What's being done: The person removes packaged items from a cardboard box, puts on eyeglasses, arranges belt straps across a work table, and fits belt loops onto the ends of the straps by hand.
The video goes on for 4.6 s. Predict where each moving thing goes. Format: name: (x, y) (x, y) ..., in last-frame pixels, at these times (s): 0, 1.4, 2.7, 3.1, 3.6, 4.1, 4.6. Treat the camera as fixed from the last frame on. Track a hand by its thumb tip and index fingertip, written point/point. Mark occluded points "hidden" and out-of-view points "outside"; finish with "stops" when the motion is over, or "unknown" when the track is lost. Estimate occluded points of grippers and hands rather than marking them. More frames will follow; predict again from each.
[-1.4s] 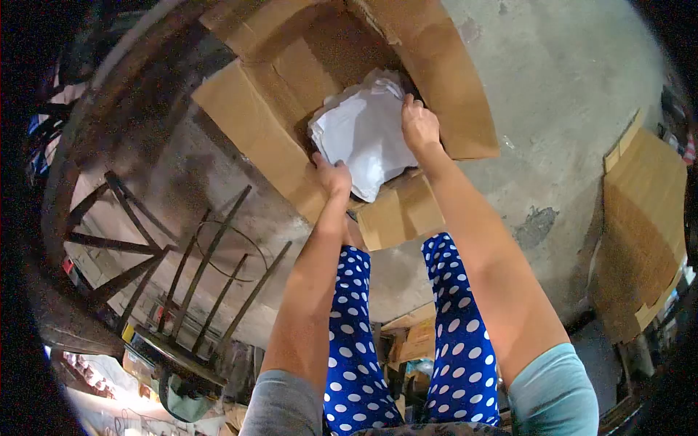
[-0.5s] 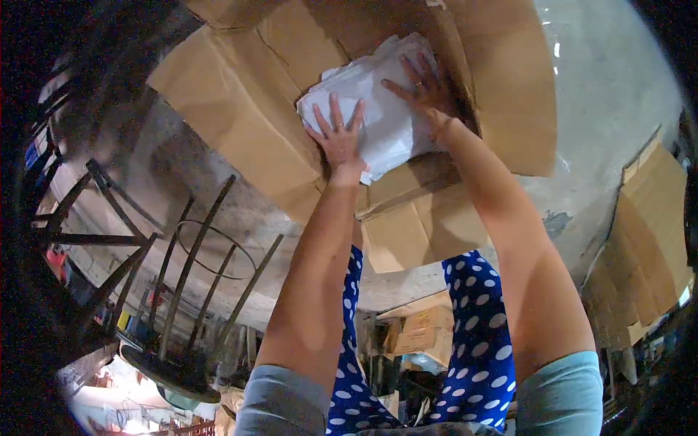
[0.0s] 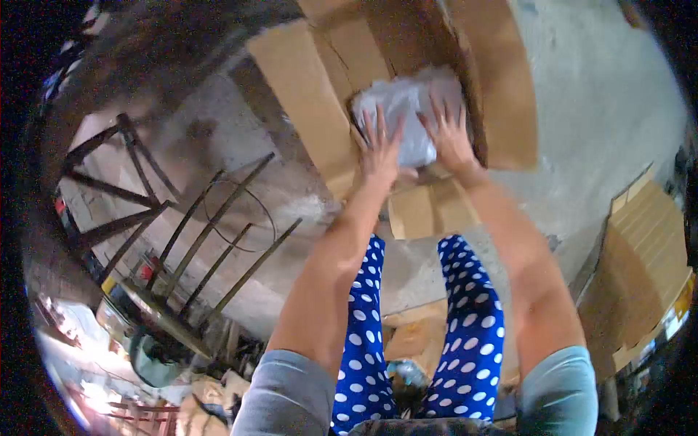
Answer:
stack of white wrapping sheets: (408, 117) (352, 164) stops
left hand: (411, 177)/(403, 115) (77, 343)/(73, 342) (45, 262)/(37, 246) (48, 276)/(37, 257) (51, 275)/(39, 254) (48, 276)/(37, 255) (45, 277)/(38, 266)

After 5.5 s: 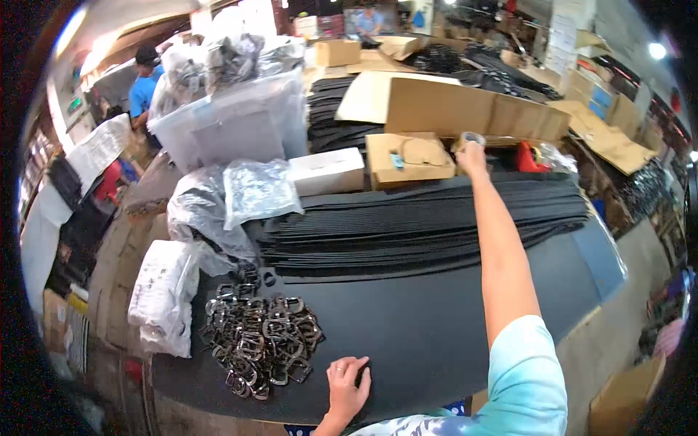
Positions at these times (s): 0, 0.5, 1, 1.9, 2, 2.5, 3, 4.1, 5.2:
eyeglasses: (423, 158) (423, 158) (419, 260) outside outside outside hidden hidden hidden
black belt strap: hidden hidden hidden hidden hidden hidden hidden (420, 270) (478, 290)
black belt loop: (268, 279) (268, 279) (268, 279) (268, 279) (268, 279) (268, 279) (268, 279) (270, 270) (281, 310)
left hand: (367, 372)/(365, 361) (367, 367)/(368, 356) (336, 354)/(311, 325) unknown
right hand: (458, 152)/(460, 152) (457, 150)/(466, 141) (457, 236)/(449, 221) outside outside unknown

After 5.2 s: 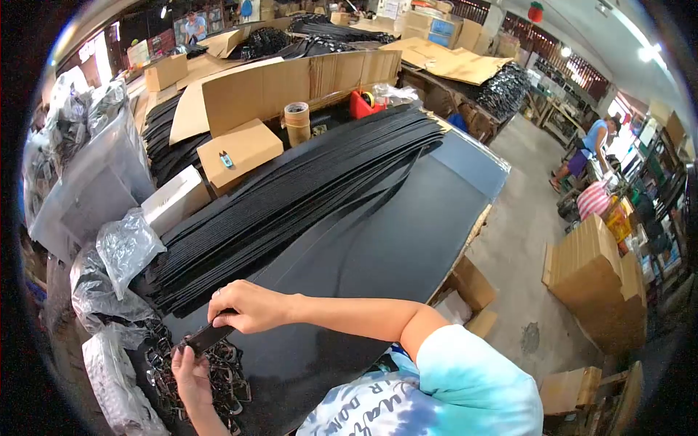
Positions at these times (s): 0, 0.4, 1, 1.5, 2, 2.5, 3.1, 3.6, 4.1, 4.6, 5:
black belt strap: (322, 249) (342, 247) (336, 259) (277, 306) (221, 338) stops
black belt strap: hidden hidden hidden hidden hidden hidden hidden hidden (250, 253) (248, 256) (246, 275)
black belt loop: (188, 347) (194, 349) (188, 377) (264, 352) stops
black belt loop: hidden hidden hidden hidden hidden hidden hidden (131, 363) (133, 361) (125, 360) (137, 384)
left hand: (185, 347)/(183, 340) (177, 345)/(185, 338) (173, 380)/(170, 368) (260, 356)/(257, 353) (146, 336)/(144, 330) (153, 342)/(143, 340) (146, 349)/(142, 344) (153, 350)/(144, 347) (142, 347)/(141, 350) (148, 346)/(148, 334) (158, 352)/(156, 351)
right hand: (221, 325)/(218, 322) (238, 323)/(224, 310) (495, 105)/(487, 97) (391, 192)/(371, 170) (258, 320)/(251, 317) (222, 297)/(212, 289) (209, 291)/(199, 283) (211, 291)/(206, 286) (206, 305)/(200, 286) (198, 296)/(194, 283) (201, 305)/(199, 288)

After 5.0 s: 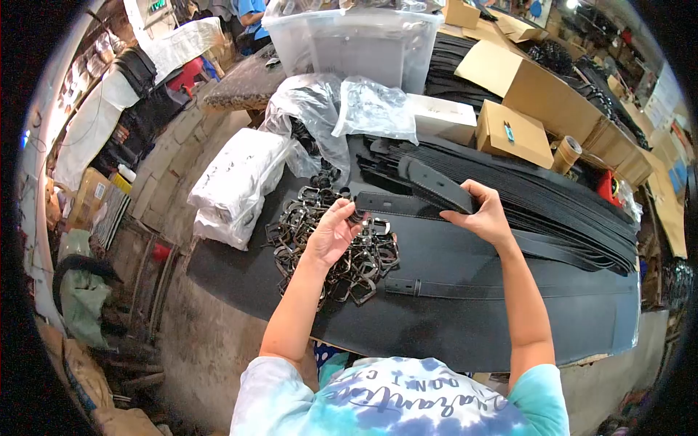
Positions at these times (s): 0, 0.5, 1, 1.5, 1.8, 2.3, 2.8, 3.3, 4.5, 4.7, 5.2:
black belt strap: (516, 230) (514, 236) (515, 237) (512, 241) (507, 245) (507, 247) (511, 250) (513, 253) (501, 251) (496, 245) (482, 258)
black belt loop: (356, 214) (345, 215) (352, 216) (397, 224) (392, 230) stops
black belt loop: hidden hidden hidden hidden (397, 273) (370, 251) (386, 241) (378, 238) hidden hidden hidden
left hand: (350, 203)/(348, 200) (350, 212)/(349, 202) (357, 213)/(356, 203) (400, 220)/(389, 230) (396, 250)/(408, 253) (359, 249)/(371, 238) (373, 239)/(382, 233) (385, 239)/(379, 226) (340, 193)/(323, 177) (335, 198)/(326, 186) (325, 201)/(324, 189)
right hand: (444, 215)/(455, 202) (438, 224)/(444, 214) (439, 225)/(443, 217) (431, 230)/(436, 219) (426, 231)/(431, 220) (429, 233)/(432, 224) (432, 238)/(438, 224) (433, 242)/(439, 230) (429, 238)/(437, 224) (426, 243)/(430, 224) (407, 263)/(410, 248)

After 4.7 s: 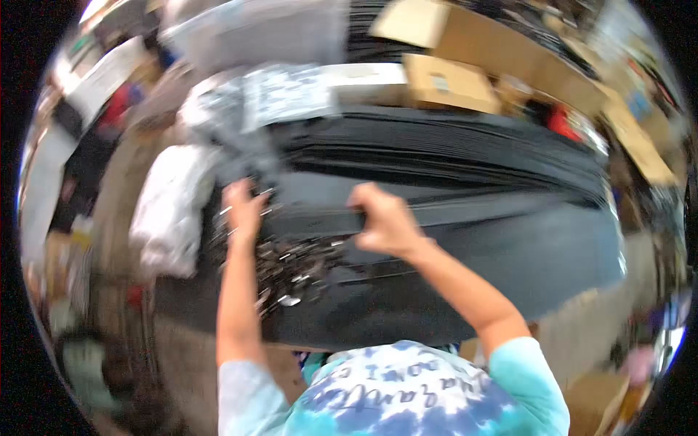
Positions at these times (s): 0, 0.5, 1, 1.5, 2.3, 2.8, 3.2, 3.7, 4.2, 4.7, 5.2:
black belt strap: hidden hidden hidden hidden hidden hidden (457, 209) (457, 213) (456, 224) (454, 230) (454, 230)
black belt strap: (442, 213) (430, 228) (438, 229) (441, 222) (431, 224) (440, 214) (447, 215) (440, 221) (435, 227) (425, 227) (425, 225)
black belt loop: hidden hidden (239, 192) (281, 236) (341, 239) (326, 251) stops
black belt loop: hidden hidden hidden hidden hidden (250, 190) (257, 204) (272, 223) (317, 248) (313, 274) (313, 274)
left hand: (264, 197)/(251, 187) (255, 203)/(250, 192) (246, 196)/(243, 189) (266, 234)/(283, 232) (335, 238)/(326, 224) (251, 201)/(248, 184) (242, 205)/(252, 194) (254, 222)/(271, 209) (310, 240)/(304, 231) (251, 184)/(235, 178) (242, 190)/(235, 186)
right hand: (361, 227)/(360, 205) (348, 251)/(347, 235) (352, 255)/(347, 231) (357, 227)/(364, 209) (351, 240)/(355, 223) (361, 231)/(360, 206) (364, 228)/(368, 207) (359, 232)/(365, 216) (354, 245)/(359, 229) (355, 252)/(351, 228) (349, 255)/(347, 221)

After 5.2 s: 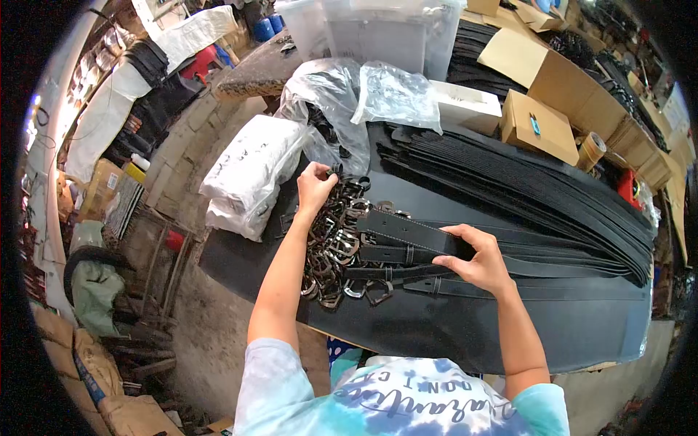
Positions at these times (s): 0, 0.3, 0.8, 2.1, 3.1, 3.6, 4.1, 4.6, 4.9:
black belt strap: (510, 254) (510, 257) (512, 256) (519, 253) (544, 271) (546, 265) (510, 328) (509, 317) (509, 318)
black belt loop: (329, 174) (332, 173) (328, 169) (364, 200) (418, 240) (399, 243) (357, 302) (430, 314) (430, 314)
left hand: (333, 175)/(326, 170) (336, 172)/(331, 166) (333, 168)/(329, 160) (352, 202)/(364, 186) (406, 223)/(417, 220) (375, 224)/(390, 218) (339, 298)/(342, 289) (406, 310)/(401, 299) (380, 283)/(380, 270)
right hand: (436, 264)/(443, 233) (435, 267)/(440, 238) (437, 259)/(447, 231) (446, 241)/(458, 214) (442, 267)/(457, 233) (576, 262)/(565, 252) (661, 304)/(664, 294) (601, 299)/(612, 295) (515, 298)/(513, 290)

